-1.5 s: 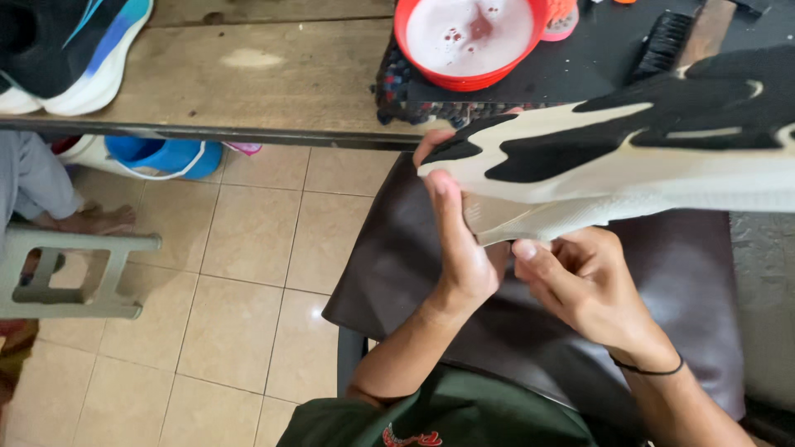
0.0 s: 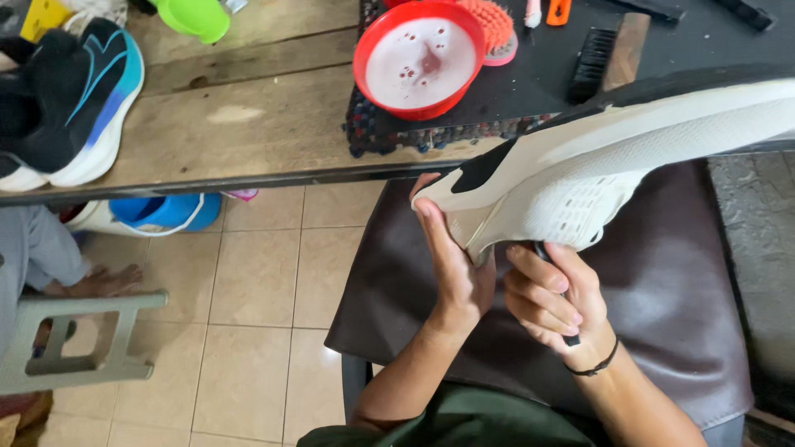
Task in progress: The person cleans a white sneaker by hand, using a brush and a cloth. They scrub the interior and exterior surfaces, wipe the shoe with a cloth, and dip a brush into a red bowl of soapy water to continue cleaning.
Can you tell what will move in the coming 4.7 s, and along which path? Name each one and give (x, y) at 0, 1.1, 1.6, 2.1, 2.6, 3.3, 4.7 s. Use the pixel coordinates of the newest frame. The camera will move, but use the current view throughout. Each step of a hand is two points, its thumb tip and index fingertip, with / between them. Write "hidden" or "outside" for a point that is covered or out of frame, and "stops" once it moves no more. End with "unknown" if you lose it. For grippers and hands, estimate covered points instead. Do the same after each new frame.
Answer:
white sneaker with black sole: (596, 155) (641, 133) (621, 125) (556, 154) (459, 180) (451, 156) (486, 165)
small black brush: (556, 293) (556, 262) (531, 266) (507, 270) (421, 302) (437, 293) hidden
left hand: (415, 203)/(431, 177) (434, 162)/(467, 134) (424, 171)/(440, 147) (382, 198)/(402, 164) (294, 242)/(323, 199) (304, 238)/(327, 199) (328, 233)/(363, 194)
right hand: (548, 242)/(542, 261) (526, 262)/(508, 240) (518, 253)/(511, 233) (472, 268)/(465, 249) (419, 312)/(402, 288) (414, 297)/(396, 272) (439, 263)/(467, 294)

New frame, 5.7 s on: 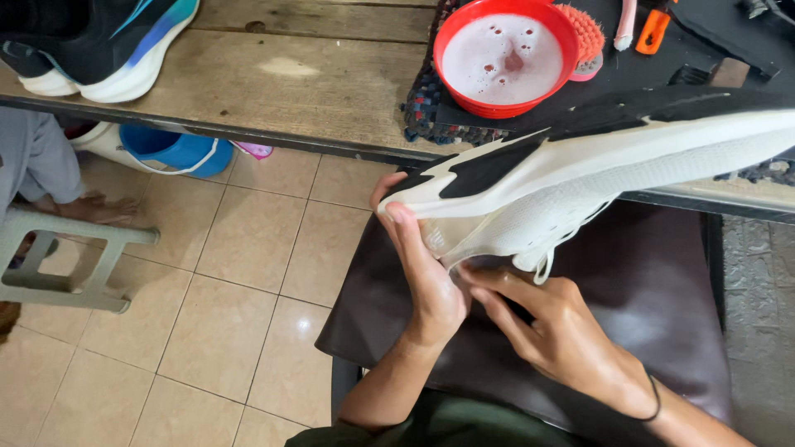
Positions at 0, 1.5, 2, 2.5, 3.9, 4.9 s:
white sneaker with black sole: (578, 168) (446, 102) (427, 98) (567, 58) (720, 191) (667, 169)
small black brush: (515, 307) outside outside stops
pink cloth: hidden hidden outside outside (580, 303) (517, 268)
left hand: (384, 214)/(400, 181) (361, 169)/(421, 130) (408, 197)/(446, 163) (446, 121)/(513, 91) (513, 247)/(498, 167) (438, 199)/(474, 134)
right hand: (493, 287)/(480, 268) (785, 175)/(782, 136) outside outside (566, 297)/(570, 349) (505, 284)/(522, 295)

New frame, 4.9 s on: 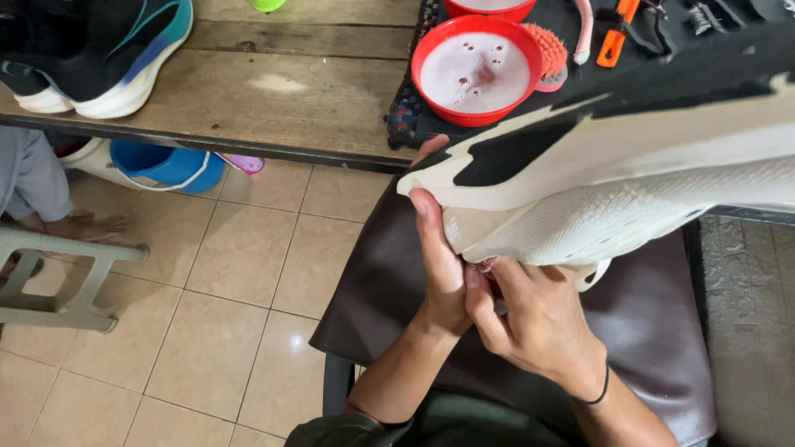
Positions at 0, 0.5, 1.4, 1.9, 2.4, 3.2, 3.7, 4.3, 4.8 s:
white sneaker with black sole: (602, 168) (456, 116) (497, 104) (568, 104) (532, 108) (488, 103) (626, 141) (628, 202) (544, 107)
pink cloth: (487, 266) (536, 274) (510, 260) (476, 296) (603, 299) (672, 283) (568, 318) (512, 347) (523, 316)
left hand: (407, 200)/(440, 143) (375, 175)/(482, 159) (381, 164)/(478, 125) (437, 179)/(533, 180) (403, 166)/(481, 129) (405, 170)/(468, 134) (443, 218)/(463, 167) (483, 238)/(470, 176) (414, 153)/(422, 146)
right hand: (477, 281)/(493, 291) (582, 287)/(585, 235) (511, 275)/(539, 210) (448, 319)/(425, 303) (604, 313)/(595, 310) (743, 308)/(779, 298) (597, 347)/(608, 351) (538, 312)/(514, 309) (553, 298)/(525, 297)

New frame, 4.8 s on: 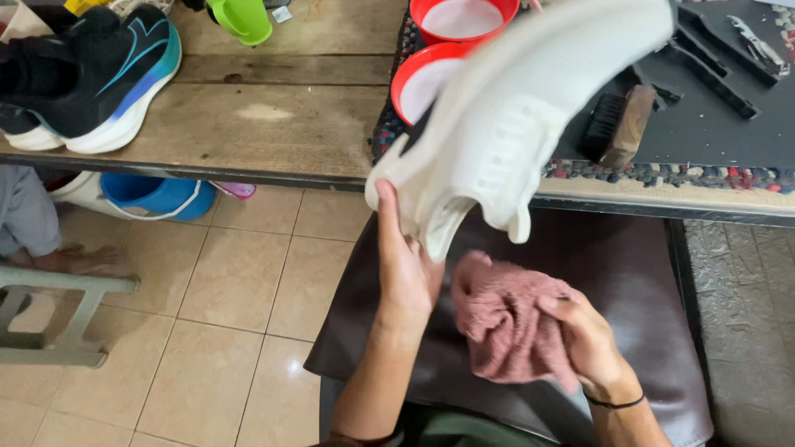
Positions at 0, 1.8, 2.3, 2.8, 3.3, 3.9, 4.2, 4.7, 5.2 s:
white sneaker with black sole: (509, 118) (376, 184) (373, 126) (333, 114) (296, 106) (302, 103) stops
pink cloth: (512, 320) outside outside stops
pink long-handled brush: (547, 20) (547, 20) (547, 20) (577, 33) outside outside outside outside outside
left hand: (389, 165)/(401, 159) (328, 246)/(440, 199) (318, 136)/(416, 86) (278, 120)/(353, 76) (246, 128)/(287, 84) (250, 132)/(294, 84) (255, 133)/(291, 91) (257, 121)/(299, 81) (250, 125)/(303, 78)
right hand: (535, 300)/(508, 300) outside (617, 36)/(615, 32) (575, 9)/(584, 6) outside outside outside outside (531, 6)/outside

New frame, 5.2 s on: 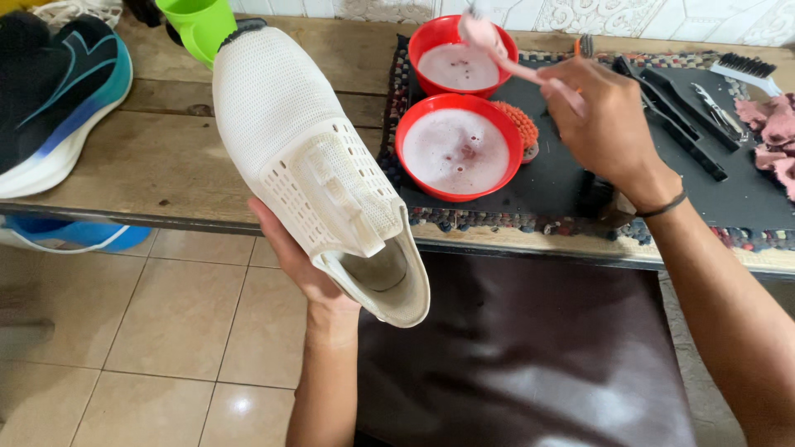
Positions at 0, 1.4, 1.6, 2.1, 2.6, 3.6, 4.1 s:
white sneaker with black sole: (318, 174) (321, 171) (307, 180) (379, 186) (362, 184) (479, 226) (405, 216)
pink long-handled brush: (522, 70) (528, 150) (534, 150) (487, 284) (481, 324) (590, 341) (608, 358)
left hand: (252, 202)/(310, 140) (255, 205)/(302, 144) (248, 209)/(291, 149) (304, 239)/(354, 170) (326, 262)/(356, 183) (444, 292)/(459, 239) (338, 256)/(367, 174)
right hand: (558, 81)/(553, 69) (584, 161)/(570, 142) (606, 167)/(591, 153) (502, 290)/(487, 270) (521, 339)/(523, 325) (608, 353)/(600, 351) (659, 405)/(626, 366)

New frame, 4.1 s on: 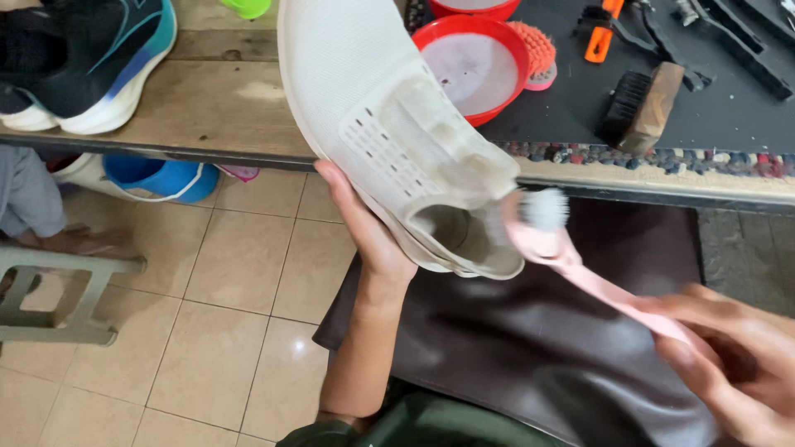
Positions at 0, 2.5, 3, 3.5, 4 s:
white sneaker with black sole: (391, 137) (285, 107) (299, 115) (301, 117) (314, 103)
pink long-handled brush: (596, 283) hidden (520, 67) (539, 21) (552, 159)
left hand: (320, 167)/(359, 99) (210, 118)/(242, 97) (231, 139)/(270, 86) (241, 131)/(300, 85) (249, 125)/(290, 75)

